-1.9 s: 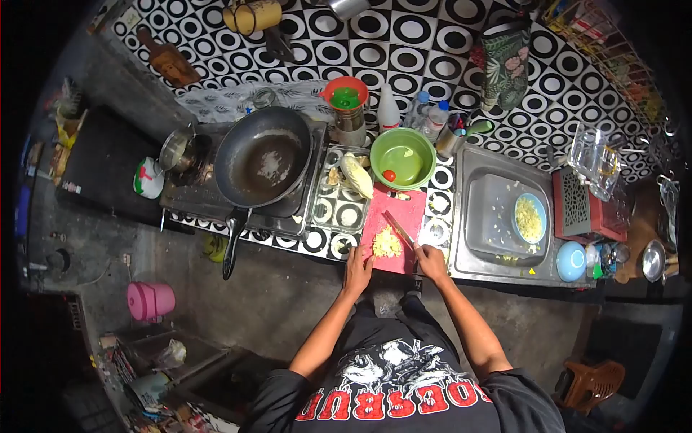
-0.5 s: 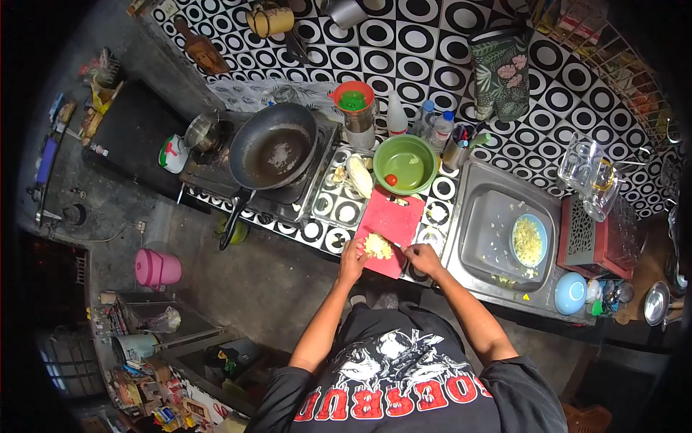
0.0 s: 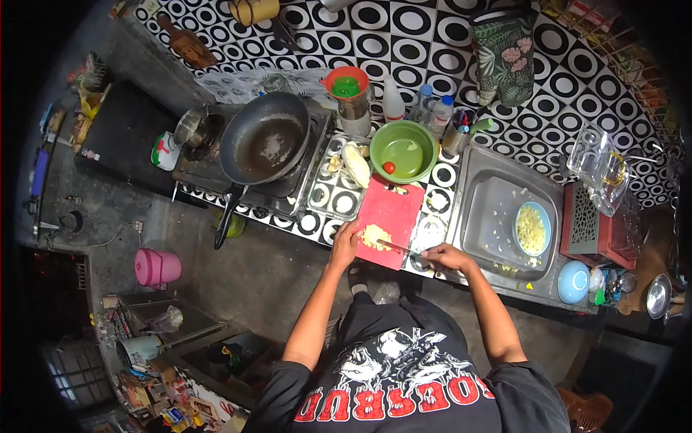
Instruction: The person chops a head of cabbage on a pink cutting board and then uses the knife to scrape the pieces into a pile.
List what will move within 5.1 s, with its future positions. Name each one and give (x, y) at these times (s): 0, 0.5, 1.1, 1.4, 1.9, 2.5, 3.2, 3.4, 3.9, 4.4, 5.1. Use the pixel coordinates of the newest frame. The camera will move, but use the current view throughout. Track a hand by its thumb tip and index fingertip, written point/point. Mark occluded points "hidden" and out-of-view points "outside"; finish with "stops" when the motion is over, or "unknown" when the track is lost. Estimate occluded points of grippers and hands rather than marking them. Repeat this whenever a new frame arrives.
kitchen knife with wide blade: (398, 248) (392, 245) (391, 239) (407, 238) (398, 250) (381, 244) (380, 242) (382, 243) (394, 237) (391, 236) (383, 234)
left hand: (357, 234)/(358, 219) (368, 230)/(373, 222) (360, 236)/(364, 225) (365, 234)/(367, 220) (368, 244)/(371, 229) (369, 242)/(369, 234) (360, 242)/(362, 232) (360, 243)/(362, 232) (366, 244)/(366, 223) (367, 242)/(373, 228) (366, 246)/(369, 224)
right hand: (423, 254)/(432, 267) (416, 249)/(426, 257) (414, 246)/(422, 261) (423, 250)/(417, 269) (406, 267)/(395, 284) (386, 269)/(389, 272) (381, 267)/(387, 274) (382, 267)/(388, 273) (402, 259)/(397, 268) (399, 251)/(398, 264) (389, 252)/(390, 266)

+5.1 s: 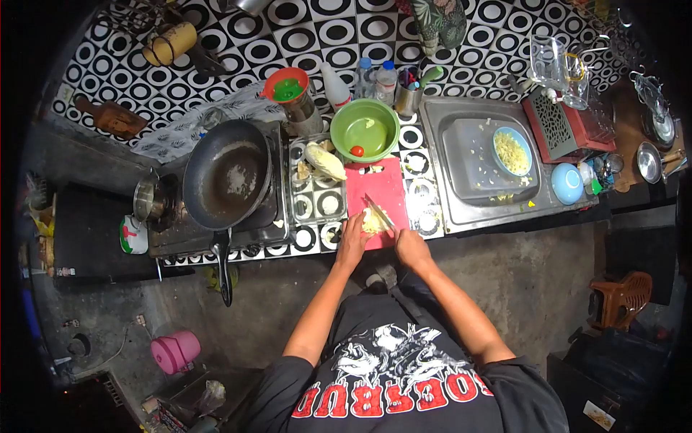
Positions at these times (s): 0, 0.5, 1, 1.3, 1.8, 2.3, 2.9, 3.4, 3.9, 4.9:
left hand: (370, 234)/(364, 213) (370, 235)/(365, 213) (369, 236)/(364, 214) (369, 237)/(365, 214) (370, 234)/(365, 211) (370, 232)/(365, 210) (370, 233)/(365, 211) (373, 230)/(366, 213) (380, 230)/(366, 212) (366, 220)/(367, 211)

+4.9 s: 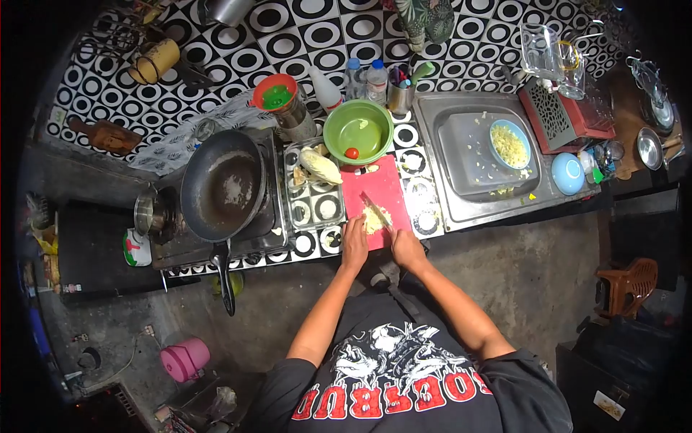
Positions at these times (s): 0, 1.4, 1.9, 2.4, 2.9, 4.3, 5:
right hand: (392, 226)/(399, 240) (392, 224)/(403, 237) (394, 221)/(406, 231) (396, 221)/(410, 231) (397, 219)/(411, 229) (389, 226)/(398, 238) (389, 223)/(402, 235)

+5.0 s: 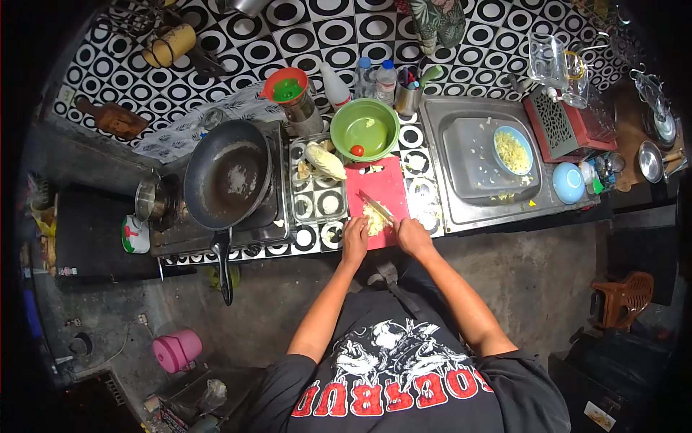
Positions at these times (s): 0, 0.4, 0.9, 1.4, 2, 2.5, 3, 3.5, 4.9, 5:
kitchen knife with wide blade: (379, 209) (381, 207) (381, 207) (382, 226) (374, 216) (372, 211) (372, 207) (376, 205) (384, 210) (385, 213)
left hand: (366, 226)/(367, 218) (367, 224)/(368, 217) (360, 228)/(361, 217) (358, 233)/(353, 219) stops
right hand: (391, 220)/(403, 233) (396, 217)/(405, 229) (397, 221)/(403, 235) (402, 237)/(411, 252) (386, 227)/(397, 242) (383, 218)/(395, 231) (384, 212)/(397, 227) (389, 210)/(400, 223) (401, 217)/(414, 226) (403, 225)/(415, 229)

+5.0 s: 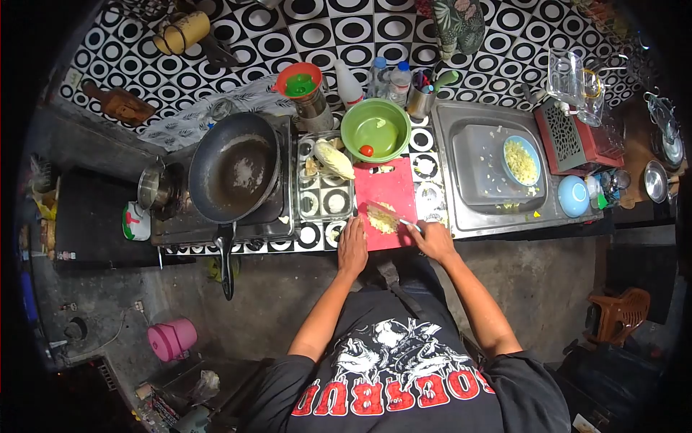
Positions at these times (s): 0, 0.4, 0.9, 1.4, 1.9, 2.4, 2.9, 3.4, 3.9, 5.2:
kitchen knife with wide blade: (391, 215) (397, 234) (395, 224) (391, 207) (397, 220) (399, 210) (398, 213) (402, 213) (416, 207) (420, 207)
pink cutting board: (386, 204) (386, 204) (386, 204) (386, 204) (386, 204) (386, 204) (387, 205) (389, 204) (394, 203) (401, 202)
pile of chopped cabbage: (383, 219) (383, 214) (385, 211) (382, 215) (389, 213) (400, 213) stops
left hand: (363, 236)/(360, 221) (363, 236)/(360, 221) (363, 236)/(359, 219) (364, 236)/(359, 219) (364, 236)/(359, 219) (371, 239)/(361, 220) (377, 241)/(366, 223) (384, 242)/(372, 219) (386, 236)/(378, 217) (392, 236)/(385, 217)
right hand: (409, 229)/(420, 233) (420, 253)/(423, 247) (416, 245)/(420, 241) (407, 230)/(416, 231) (407, 237)/(412, 240) (412, 222)/(420, 234) (413, 232)/(416, 245) (416, 230)/(420, 244) (427, 219)/(429, 235) (430, 223)/(432, 238)

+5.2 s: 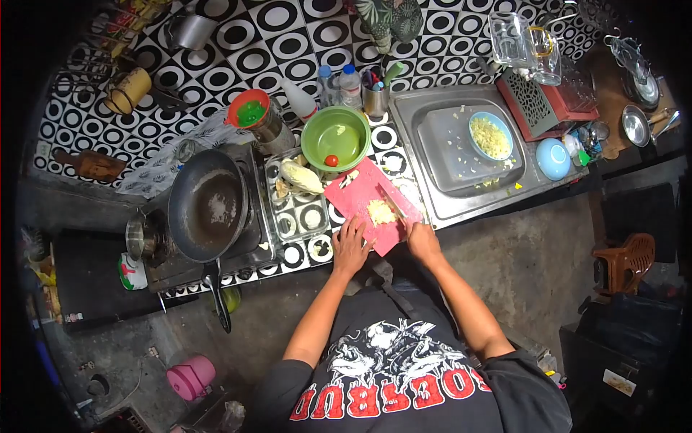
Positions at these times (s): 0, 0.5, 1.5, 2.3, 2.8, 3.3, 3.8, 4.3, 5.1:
right hand: (407, 220)/(413, 233) (408, 224)/(413, 240) (406, 216)/(414, 232) (406, 215)/(416, 227) (407, 214)/(417, 226) (415, 201)/(428, 211) (407, 206)/(421, 217) (402, 205)/(411, 219) (396, 212)/(405, 225)

